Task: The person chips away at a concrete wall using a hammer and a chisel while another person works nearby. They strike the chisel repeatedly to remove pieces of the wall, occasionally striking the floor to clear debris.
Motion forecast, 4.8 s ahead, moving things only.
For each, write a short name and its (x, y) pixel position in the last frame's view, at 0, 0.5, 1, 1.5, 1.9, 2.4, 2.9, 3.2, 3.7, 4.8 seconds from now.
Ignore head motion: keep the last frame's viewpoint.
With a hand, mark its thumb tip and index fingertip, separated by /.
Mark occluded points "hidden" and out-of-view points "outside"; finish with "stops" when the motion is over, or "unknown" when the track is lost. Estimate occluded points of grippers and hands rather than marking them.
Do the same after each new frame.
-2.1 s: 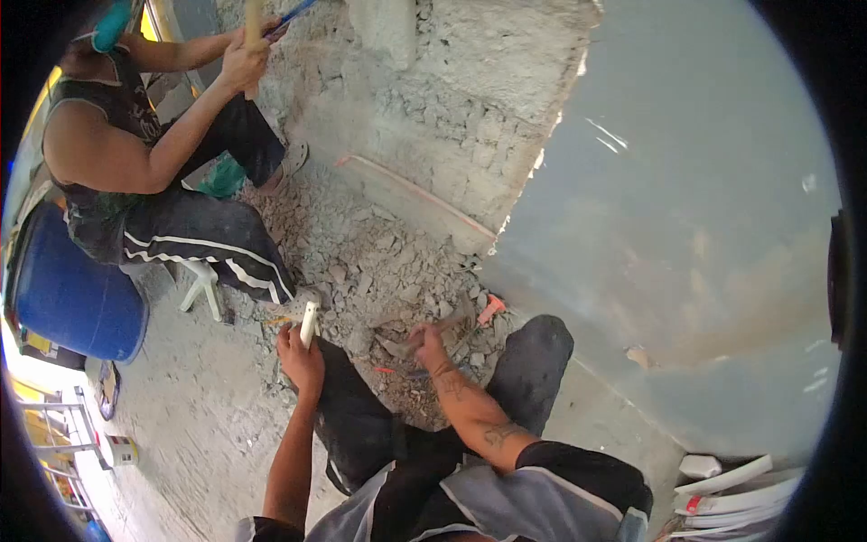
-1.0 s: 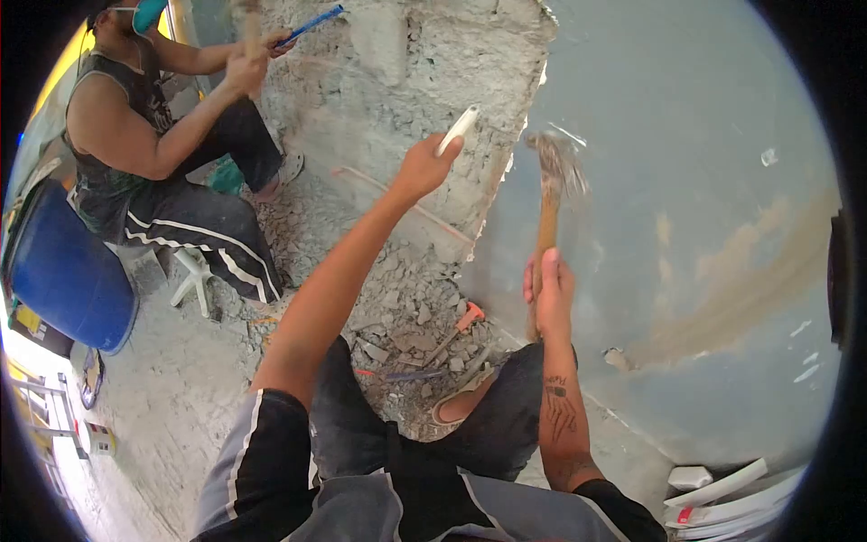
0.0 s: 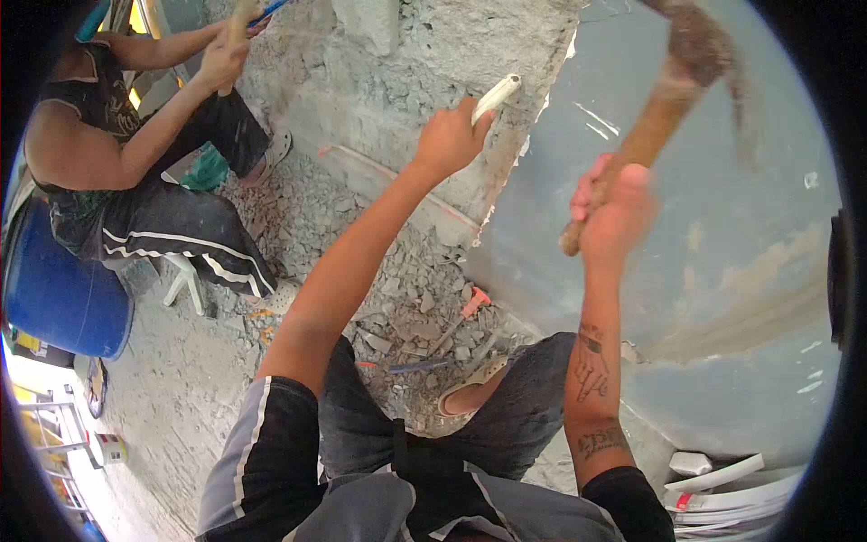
claw hammer with wooden handle: (657, 119) (521, 202) (508, 209) (639, 142) (598, 147) (560, 148) (572, 146) (567, 124) (567, 120) (573, 178)
chisel with white handle: (492, 100) (425, 186) (407, 200) (518, 88) (529, 93) (516, 92) (505, 88) (495, 76) (488, 80) (467, 109)
left hand: (493, 112)/(473, 113) (431, 193)/(415, 202) (411, 210)/(402, 219) (514, 110)/(491, 107) (527, 119)/(503, 115) (518, 116)/(496, 115) (505, 107)/(484, 107) (497, 88)/(473, 98) (489, 94)/(467, 99) (466, 120)/(448, 128)
right hand: (641, 158)/(594, 173) (530, 215)/(509, 252) (496, 227)/(494, 242) (629, 180)/(578, 176) (599, 171)/(558, 180) (564, 147)/(542, 179) (581, 135)/(559, 173) (569, 114)/(556, 157) (566, 115)/(555, 155) (582, 184)/(554, 211)

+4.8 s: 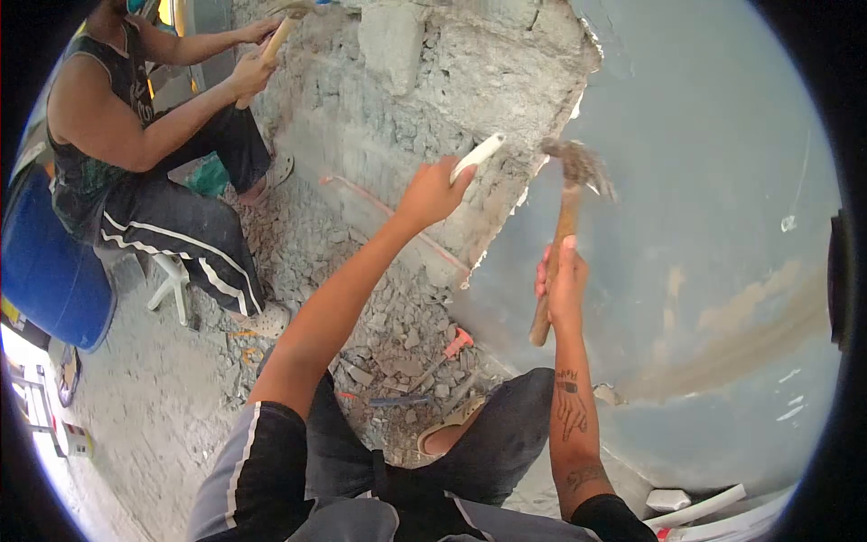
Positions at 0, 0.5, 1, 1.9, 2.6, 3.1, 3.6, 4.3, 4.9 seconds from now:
claw hammer with wooden handle: (566, 228) (635, 130) (643, 139) (645, 128) (685, 122) (638, 126) (677, 125) (685, 93) (789, 127)
chisel with white handle: (475, 157) (538, 94) (538, 101) (540, 99) (549, 37) (564, 61) (569, 26) outside outside
left hand: (473, 168)/(455, 173) (542, 102)/(524, 101) (536, 112)/(514, 122) (542, 107)/(522, 109) (550, 49)/(528, 62) (560, 78)/(537, 84) (569, 40)/(543, 51) (583, 10)/(549, 17) outside
right hand: (574, 233)/(546, 257) (646, 127)/(621, 164) (655, 129)/(636, 170) (649, 110)/(646, 159) (694, 136)/(653, 157) (648, 120)/(624, 163) (690, 133)/(648, 161) (699, 90)/(673, 139) (801, 153)/(743, 153)

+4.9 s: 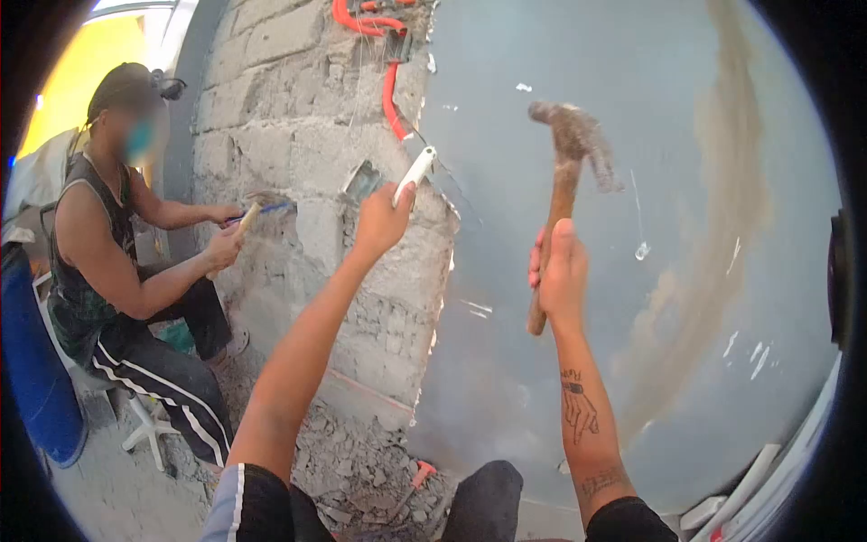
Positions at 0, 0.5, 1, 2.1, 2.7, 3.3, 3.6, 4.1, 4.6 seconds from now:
claw hammer with wooden handle: (561, 206) (522, 194) (514, 196) (467, 224) (436, 231) (468, 226) (496, 258) (471, 295) (552, 454)
chisel with white handle: (415, 175) (435, 180) (438, 178) (363, 381) (345, 400) (345, 399) (349, 388) (371, 306) (325, 410)
left hand: (412, 182)/(403, 197) (431, 189)/(418, 200) (436, 188)/(424, 189) (362, 386)/(350, 391) (342, 408)/(333, 414) (344, 406)/(335, 413) (346, 398)/(340, 407) (361, 326)/(354, 335) (327, 416)/(314, 412)
right hand: (567, 218)/(538, 246) (534, 197)/(518, 239) (522, 193)/(505, 227) (457, 215)/(472, 242) (431, 226)/(457, 259) (458, 210)/(478, 247) (494, 248)/(505, 277) (470, 294)/(478, 324) (555, 461)/(537, 481)

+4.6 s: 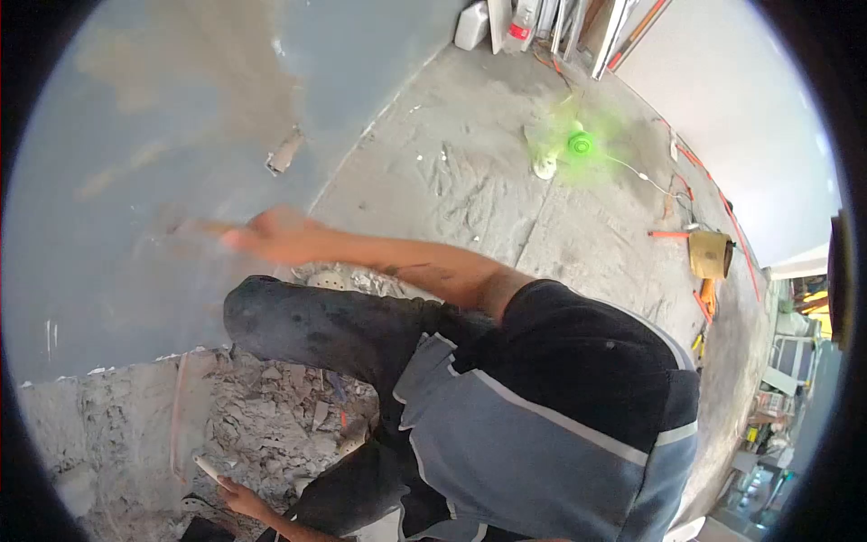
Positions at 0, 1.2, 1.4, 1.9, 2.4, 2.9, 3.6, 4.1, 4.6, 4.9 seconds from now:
claw hammer with wooden handle: (224, 232) (530, 199) (528, 199) (524, 198) (523, 197) (478, 183) (500, 170) (513, 171) (514, 177) (484, 225)
chisel with white handle: (210, 472) (258, 473) (257, 470) (260, 473) (257, 471) (264, 479) (265, 489) (269, 488) (268, 491) (249, 469)
small green electric fan: (569, 148) (571, 151) (571, 151) (572, 151) (572, 151) (554, 132) stops
left hand: (215, 475)/(218, 477) (261, 466)/(254, 479) (262, 465)/(257, 478) (260, 466)/(265, 483) (262, 467)/(258, 481) (266, 474)/(274, 491) (272, 489)/(269, 497) (273, 483)/(276, 500) (274, 490)/(271, 499) (265, 474)/(259, 476)
right hand: (230, 239)/(264, 248) (523, 202)/(526, 205) (519, 201)/(522, 205) (515, 199)/(519, 204) (515, 199)/(521, 203) (471, 189)/(479, 188) (494, 174)/(500, 174) (506, 171)/(513, 175) (509, 178)/(515, 183) (466, 221)/(471, 214)

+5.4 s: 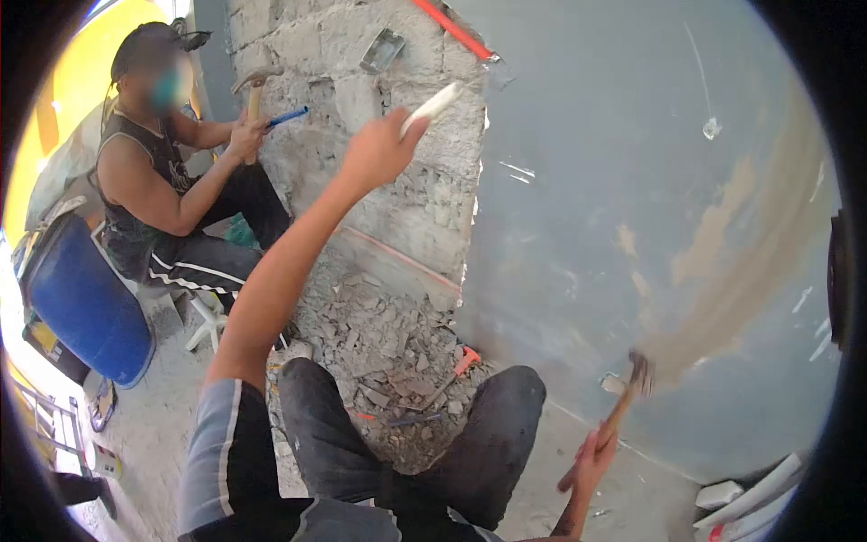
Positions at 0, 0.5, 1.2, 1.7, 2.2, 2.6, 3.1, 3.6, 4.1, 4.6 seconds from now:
claw hammer with wooden handle: (614, 415) (583, 102) (526, 132) (530, 139) (506, 192) (573, 122) (559, 81) (567, 120) (553, 170) (468, 357)
chisel with white handle: (429, 108) (424, 194) (356, 294) (360, 287) (436, 66) (463, 66) (454, 54) (437, 96) (445, 94) (386, 310)
left hand: (426, 118)/(406, 124) (421, 204)/(409, 210) (353, 300)/(347, 308) (359, 292)/(352, 298) (432, 75)/(425, 84) (457, 78)/(456, 89) (451, 58)/(453, 79) (446, 103)/(430, 114) (440, 109)/(429, 116) (384, 317)/(378, 299)
right hand: (595, 429)/(600, 422) (562, 138)/(558, 145) (519, 143)/(540, 154) (521, 156)/(544, 170) (495, 207)/(512, 225) (548, 137)/(548, 168) (552, 83)/(545, 127) (563, 120)/(557, 153) (546, 182)/(538, 206) (453, 351)/(449, 356)

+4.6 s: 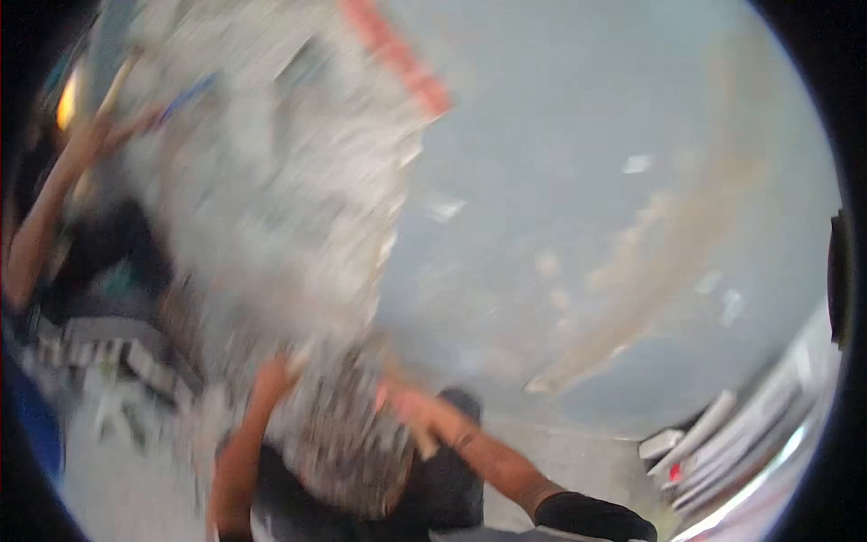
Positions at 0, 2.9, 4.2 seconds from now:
left hand: (298, 367)/(286, 347) (284, 395)/(269, 395) (293, 391)/(276, 397)

